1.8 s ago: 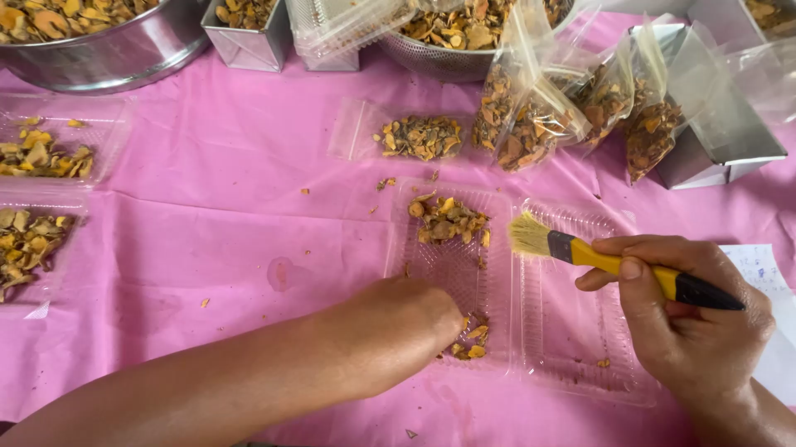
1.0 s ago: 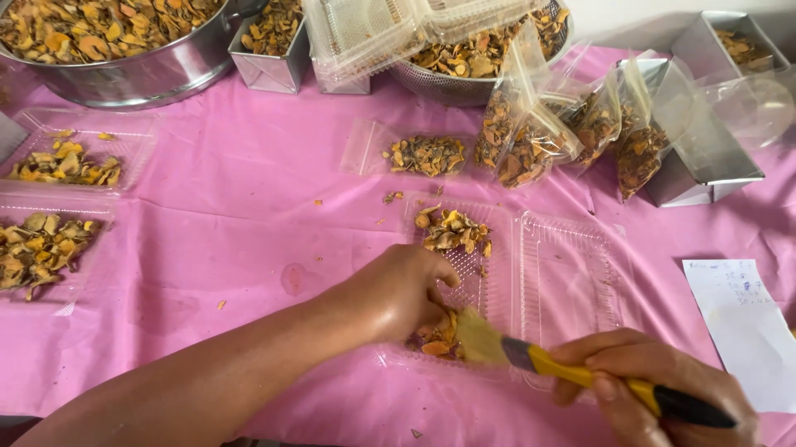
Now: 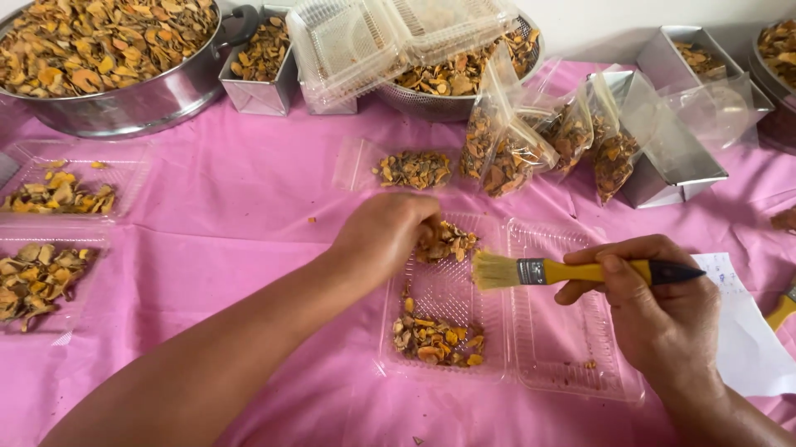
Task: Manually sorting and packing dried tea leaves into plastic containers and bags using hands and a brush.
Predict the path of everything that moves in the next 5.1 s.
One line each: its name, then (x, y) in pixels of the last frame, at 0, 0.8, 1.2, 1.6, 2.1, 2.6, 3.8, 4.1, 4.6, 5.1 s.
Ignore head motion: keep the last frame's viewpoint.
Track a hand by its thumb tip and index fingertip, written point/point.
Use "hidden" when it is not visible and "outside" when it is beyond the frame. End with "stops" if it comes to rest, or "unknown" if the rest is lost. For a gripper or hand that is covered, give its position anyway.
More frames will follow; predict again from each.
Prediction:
yellow and black paintbrush: (578, 272) (568, 282) (590, 300) (565, 352) (575, 332) (566, 297) (569, 287) (572, 291) (459, 276) (476, 287)
small heap of dried orange pieces: (438, 340) (462, 343) (451, 344) (450, 336) (450, 336) (450, 336) (450, 336) (450, 336) (450, 336) (449, 326)
left hand: (418, 223)/(480, 217) (420, 352)/(431, 364) (439, 322)/(433, 322) (449, 302)/(450, 291) (441, 285)/(435, 274) (457, 251)/(454, 234) (419, 312)/(423, 320) (435, 337)/(431, 347) (390, 380)/(410, 350) (395, 363)/(412, 344)
right hand: (605, 259)/(590, 261) (590, 279)/(583, 274) (615, 296)/(604, 291) (595, 357)/(571, 338) (615, 343)/(598, 330) (608, 296)/(585, 286) (597, 287)/(587, 281) (599, 292)/(584, 284) (456, 278)/(459, 266) (470, 290)/(467, 279)

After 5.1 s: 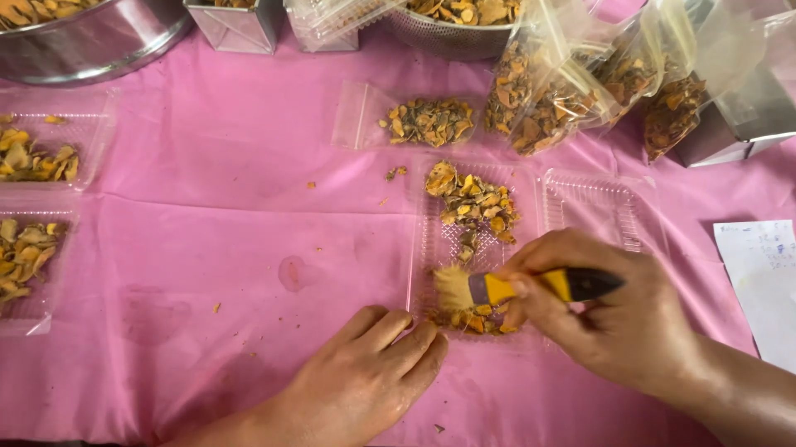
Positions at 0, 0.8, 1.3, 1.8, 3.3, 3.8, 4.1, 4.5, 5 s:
yellow and black paintbrush: (522, 287) (684, 274) (698, 283) (719, 300) (583, 303) (487, 297) (508, 308) (547, 344) (541, 335)
open clear clamshell container: (541, 256) (541, 256) (541, 256) (541, 256) (541, 256) (540, 274) (534, 274) (531, 276) (526, 271)
small heap of dried orange pieces: (478, 317) (494, 316) (501, 315) (481, 310) (481, 257) (463, 252) (451, 244) (459, 244) (452, 249)
left hand: (419, 361)/(437, 340) (492, 327)/(506, 327) (482, 325)/(490, 336) (492, 296)/(501, 278) (422, 157)/(458, 132) (426, 174)/(404, 185) (420, 173)/(414, 192) (418, 179)/(421, 194) (393, 183)/(418, 187)
right hand: (516, 292)/(511, 276) (742, 263)/(722, 248) (729, 273)/(713, 267) outside/(777, 285) (600, 319)/(570, 295) (493, 299)/(470, 284) (516, 298)/(491, 295) (548, 355)/(521, 343) (550, 341)/(518, 329)

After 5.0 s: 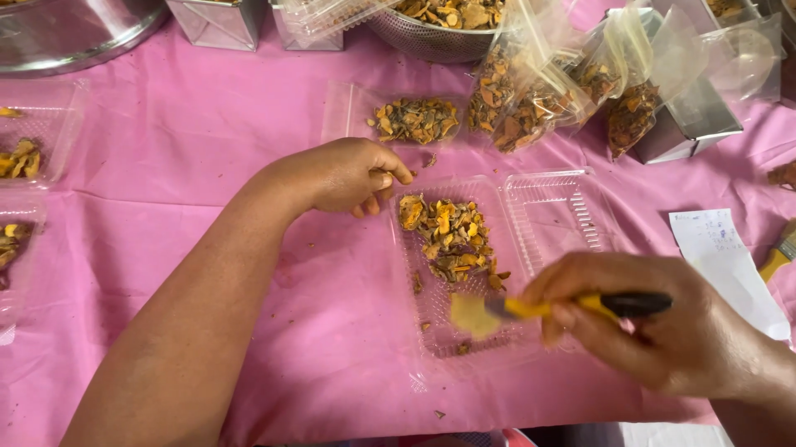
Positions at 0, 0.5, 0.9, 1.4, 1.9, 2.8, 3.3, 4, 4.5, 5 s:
yellow and black paintbrush: (550, 308) (494, 286) (503, 255) (544, 353) (553, 326) (649, 281) (539, 263) (425, 265) (439, 274) (462, 222)
open clear clamshell container: (515, 261) (519, 267) (516, 267) (515, 265) (518, 265) (517, 275) (506, 286) (412, 309) (449, 287) (447, 255)
small heap of dried orange pieces: (453, 238) (449, 237) (446, 238) (450, 248) (450, 248) (450, 248) (443, 277) (412, 375) (505, 365) (498, 295)
left hand: (388, 179)/(410, 183) (385, 192)/(413, 187) (389, 187)/(409, 193) (395, 188)/(411, 193) (398, 188)/(412, 195) (385, 205)/(396, 214) (343, 171)/(344, 163) (297, 213)/(340, 214) (390, 348)/(386, 359) (476, 393)/(462, 390)
right hand: (560, 312)/(527, 305) (496, 280)/(477, 274) (512, 249)/(488, 239) (566, 382)/(537, 385) (583, 355)/(548, 350) (624, 259)/(625, 261) (490, 264)/(503, 255) (425, 305)/(413, 310) (456, 313)/(449, 321) (500, 275)/(451, 260)

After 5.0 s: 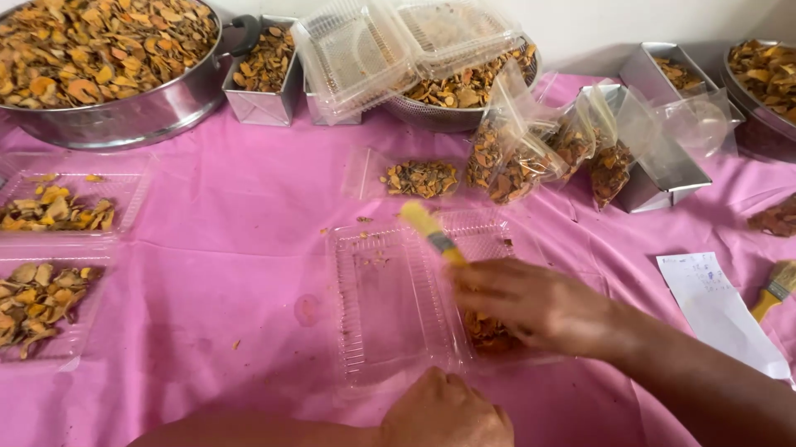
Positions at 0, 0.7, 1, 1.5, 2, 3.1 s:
yellow and black paintbrush: (463, 266) (553, 254) (546, 251) (541, 280) (528, 303) (528, 303)
open clear clamshell container: (449, 292) (459, 293) (459, 295) (453, 294) (460, 303) (465, 298)
small heap of dried orange pieces: (495, 328) (515, 329) stops
left hand: (485, 433)/(472, 431) (494, 383)/(495, 362) (493, 389)/(492, 375) (487, 376)/(485, 371) (490, 384)/(487, 399) (464, 234)/(487, 225)
right hand: (498, 313)/(454, 298) (554, 274)/(541, 247) (553, 287)/(535, 257) (568, 320)/(537, 305) (489, 261)/(471, 223) (437, 152)/(435, 130)

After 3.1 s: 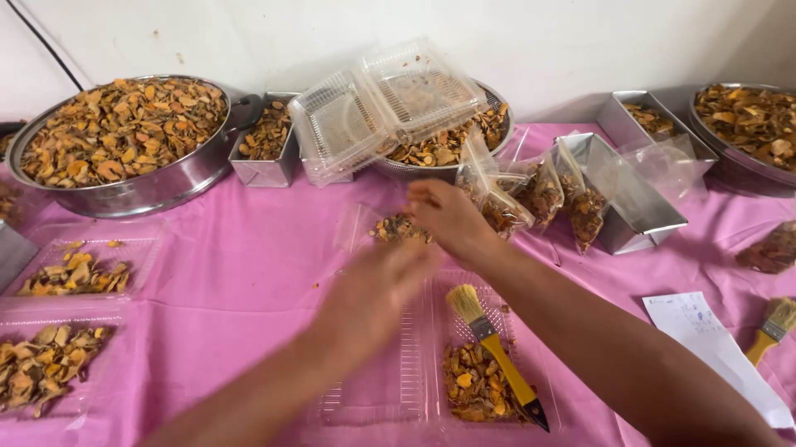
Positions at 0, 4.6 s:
left hand: (424, 285)/(446, 275) (139, 322)/(149, 293)
right hand: (409, 207)/(409, 186) (552, 427)/(537, 404)

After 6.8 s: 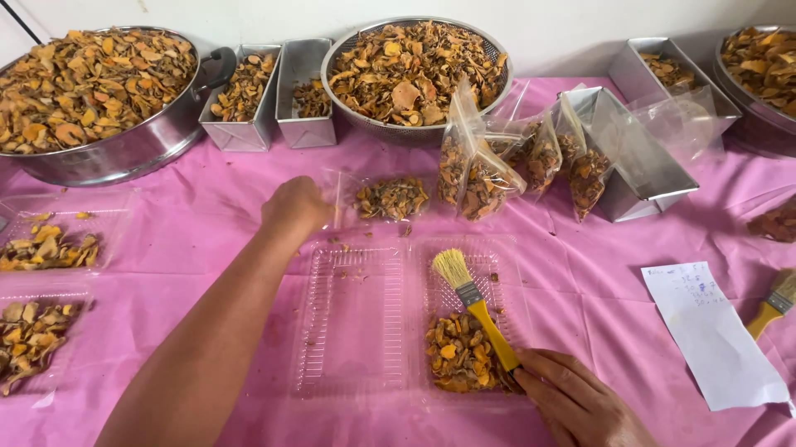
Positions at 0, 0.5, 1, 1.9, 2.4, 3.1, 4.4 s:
small filled zip bag: (379, 197) (436, 166) stops
empty clear zip bag: (679, 125) (679, 125) (679, 125) (683, 133) (743, 94) (417, 231) (436, 269)
left hand: (327, 210)/(321, 211) (431, 121)/(428, 112) (409, 377)/(448, 357) (475, 436)/(460, 437) (545, 405)/(495, 386) (436, 249)/(434, 236) (448, 319)/(427, 189)
right hand: (533, 402)/(517, 373) (536, 406)/(515, 374) (529, 389)/(509, 362) (671, 170)/(676, 163) (774, 139)/(766, 148) (451, 312)/(439, 247) (485, 254)/(467, 270)

